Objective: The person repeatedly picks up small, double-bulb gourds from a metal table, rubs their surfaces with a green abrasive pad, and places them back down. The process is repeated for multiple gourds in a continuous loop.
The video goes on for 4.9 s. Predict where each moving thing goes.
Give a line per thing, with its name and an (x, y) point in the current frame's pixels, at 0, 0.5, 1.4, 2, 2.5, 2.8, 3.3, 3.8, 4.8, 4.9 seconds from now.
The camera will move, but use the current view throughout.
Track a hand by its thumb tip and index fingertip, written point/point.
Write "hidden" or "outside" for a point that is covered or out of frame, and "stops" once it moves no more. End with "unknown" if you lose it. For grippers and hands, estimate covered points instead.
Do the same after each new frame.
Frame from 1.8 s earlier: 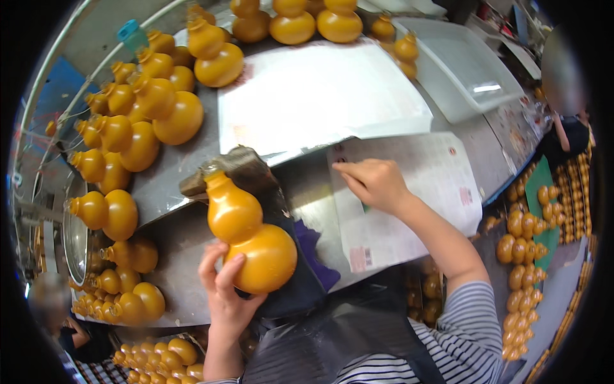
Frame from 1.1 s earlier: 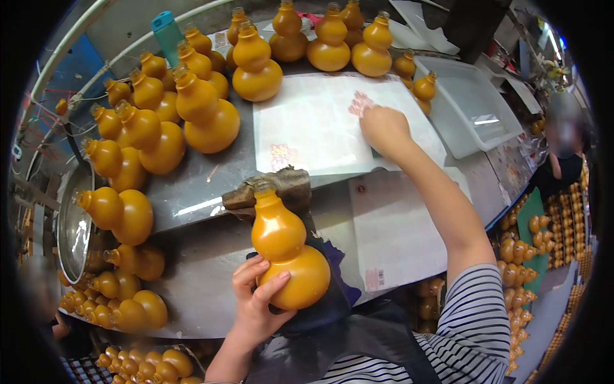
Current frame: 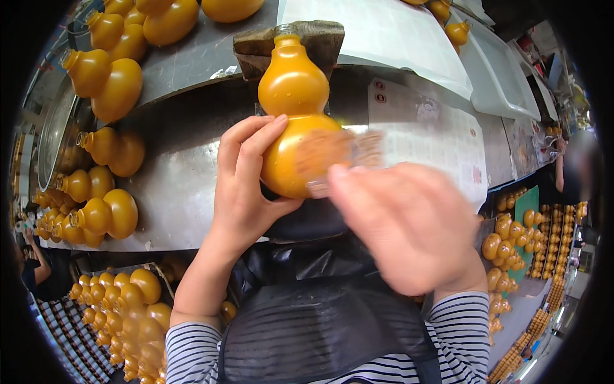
yellow gourd-shaped bottle: (298, 123) (295, 122) (294, 119) (295, 120) (290, 119) (292, 120) (295, 121) (295, 120) (299, 110) (297, 112)
green scraper pad: hidden hidden hidden (391, 178) (323, 202) (341, 201) (374, 194) (375, 196) (367, 150) (370, 159)
Chinese character decal: (336, 154) (308, 164) (307, 165) (305, 162) (306, 159) (308, 159) (309, 169) (306, 170) (312, 155) (311, 156)
left hand: (295, 185)/(286, 118) (299, 187)/(298, 151) (307, 203)/(298, 145) (305, 201)/(275, 128) (258, 174)/(281, 128) (272, 171)/(280, 127) (282, 144)/(256, 81) (274, 145)/(250, 84) (309, 144)/(254, 74) (308, 146)/(250, 75)
right hand: (361, 196)/(353, 176) (326, 186)/(327, 146) (324, 195)/(321, 139) (383, 171)/(400, 149) (315, 233)/(307, 226) (336, 231)/(327, 232) (320, 155)/(332, 123) (327, 141)/(328, 127) (363, 137)/(367, 111) (364, 147)/(370, 117)

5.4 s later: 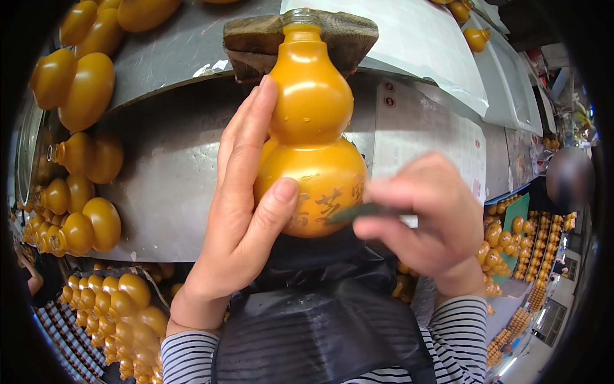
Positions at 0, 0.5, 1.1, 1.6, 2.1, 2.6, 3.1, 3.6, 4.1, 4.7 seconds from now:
yellow gourd-shaped bottle: (309, 139) (304, 135) (292, 152) (314, 147) (313, 139) (286, 119) (240, 146) (212, 137) (276, 132) (313, 142)
green scraper pad: (365, 212) (289, 147) (319, 252) (302, 252) (391, 161) (446, 173) (464, 178) hidden hidden hidden
Chinese character decal: (327, 205) (322, 205) (320, 208) (325, 204) (329, 205) (275, 199) (244, 196) (260, 187) (277, 177) (327, 213)
round blue logo decal: (478, 144) (478, 144) (478, 144) (478, 144) (478, 144) (478, 144) (479, 144) (438, 216) (435, 228) (315, 108)
left hand: (289, 181)/(256, 88) (333, 229)/(249, 99) (231, 215)/(256, 94) (250, 277)/(258, 99) (323, 191)/(251, 79) (178, 176)/(210, 84) (185, 130)/(186, 105) (166, 84)/(167, 60) (201, 133)/(205, 93) (307, 140)/(284, 82)
right hand: (352, 225)/(373, 180) (284, 176)/(248, 127) (315, 273)/(299, 279) (318, 259)/(318, 255) (382, 150)/(393, 134) (292, 214)/(308, 182) (475, 155)/(472, 150) (417, 241)/(435, 219) (433, 229)/(433, 227) (390, 151)/(335, 113)

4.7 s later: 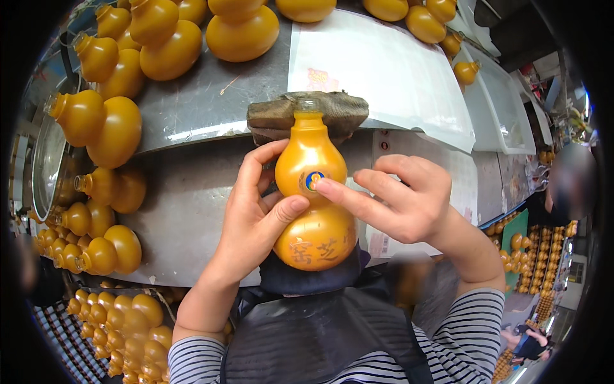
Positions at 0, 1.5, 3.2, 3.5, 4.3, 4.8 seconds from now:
yellow gourd-shaped bottle: (313, 197) (313, 185) (309, 195) (313, 199) (306, 200) (310, 217)
green scraper pad: hidden (377, 220) (330, 178) (364, 174) (327, 151) (335, 196)
round blue logo decal: (314, 180) (318, 176) (318, 168) (321, 171) (317, 177) (316, 171)
left hand: (308, 197)/(289, 146) (310, 171)/(294, 140) (271, 149)/(285, 129) (312, 143)/(275, 113) (328, 183)/(281, 123) (272, 148)/(287, 121)
right hand: (372, 201)/(328, 180) (324, 181)/(344, 172) (339, 203)/(328, 194) (353, 157)/(363, 136) (321, 144)/(306, 115) (347, 223)/(346, 218)

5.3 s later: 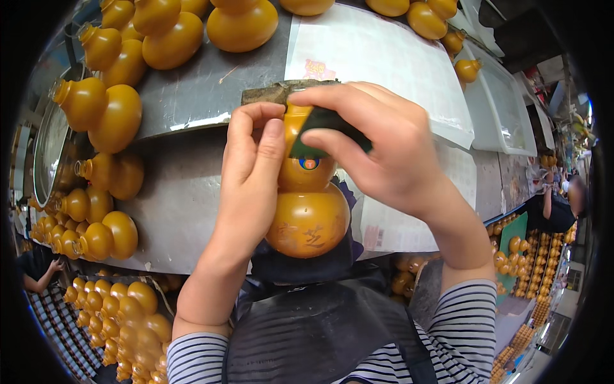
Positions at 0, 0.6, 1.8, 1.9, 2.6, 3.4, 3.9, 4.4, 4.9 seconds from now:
yellow gourd-shaped bottle: (307, 187) (284, 224) (465, 301) (467, 303) (477, 298) stops
yellow gourd-shaped bottle: (466, 71) (466, 71) (459, 77) (454, 72) (474, 126) (165, 214) (49, 149) (59, 133) (59, 133)
green scraper pad: (326, 132) hidden (466, 316) (469, 316) (473, 268) (402, 278) (441, 205) (444, 187) (456, 193)
round blue logo decal: (309, 160) (295, 249) hidden hidden hidden hidden hidden hidden hidden
left hand: (296, 127)/(278, 111) (276, 184)/(285, 153) (477, 78)/(486, 69) (471, 68)/(479, 57) (494, 116)/(504, 113) unknown
right hand: (321, 139)/(314, 106) (303, 216)/(327, 195) (482, 310)/(478, 314) (484, 309)/(480, 313) (488, 247)/(486, 243) (413, 237)/(355, 204) (437, 165)/(425, 165) (441, 148)/(431, 149) (454, 156)/(444, 156)

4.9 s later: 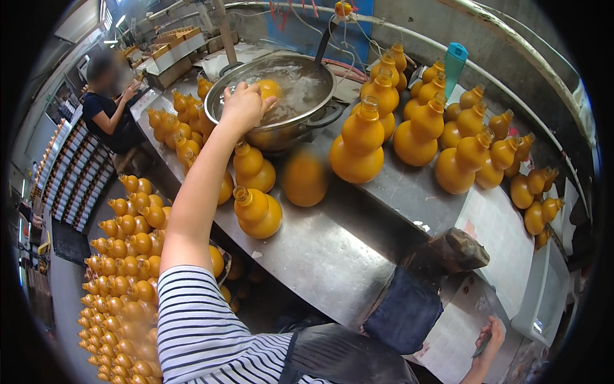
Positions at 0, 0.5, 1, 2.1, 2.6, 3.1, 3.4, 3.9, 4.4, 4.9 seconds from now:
yellow gourd-shaped bottle: (266, 93) (263, 91) (266, 92) (235, 91) (270, 123) (342, 196) (404, 265) (438, 288) (433, 288) (440, 289)
green scraper pad: (483, 345) (481, 344) (481, 346) outside outside hidden hidden hidden hidden hidden
barcode label decal: (476, 369) (476, 369) (476, 369) (476, 369) (476, 369) (458, 356) (443, 372) (438, 376) (461, 333) (434, 317)
left hand: (274, 99)/(257, 100) (274, 98)/(259, 100) (272, 99)/(255, 98) (225, 76)/(215, 79) unknown
right hand: (497, 318)/(490, 317) (495, 317)/(489, 316) (495, 320)/(488, 319) (491, 378)/(485, 371) (455, 372)/(457, 369) (443, 368)/(451, 357) (429, 382)/(441, 374) (437, 380)/(437, 380) (452, 344)/(457, 338) (417, 331)/(436, 315)

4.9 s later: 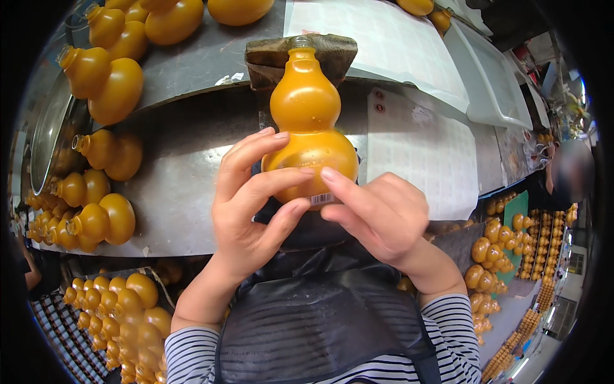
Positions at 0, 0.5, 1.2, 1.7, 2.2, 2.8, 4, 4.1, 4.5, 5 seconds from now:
green scraper pad: hidden hidden hidden (404, 118) (343, 147) (384, 198) (369, 189) (325, 214) (313, 155) (316, 212)
barcode label decal: (317, 185) (320, 183) (321, 175) (324, 168) (314, 169) (315, 178) (307, 166) (307, 162) (310, 153) (315, 141)
left hand: (313, 209)/(304, 170) (321, 204)/(321, 165) (318, 205)/(318, 161) (342, 214)/(315, 135) (332, 211)/(291, 136) (323, 221)/(295, 145) (303, 166)/(296, 142) (298, 161)/(300, 142) (338, 215)/(282, 125) (326, 202)/(287, 126)
right hand: (330, 210)/(332, 173) (330, 202)/(333, 160) (330, 201)/(331, 157) (416, 96)/(394, 91) (344, 164)/(332, 134) (368, 195)/(379, 177) (358, 221)/(358, 211) (326, 241)/(306, 235) (316, 164)/(296, 116) (330, 208)/(329, 200)

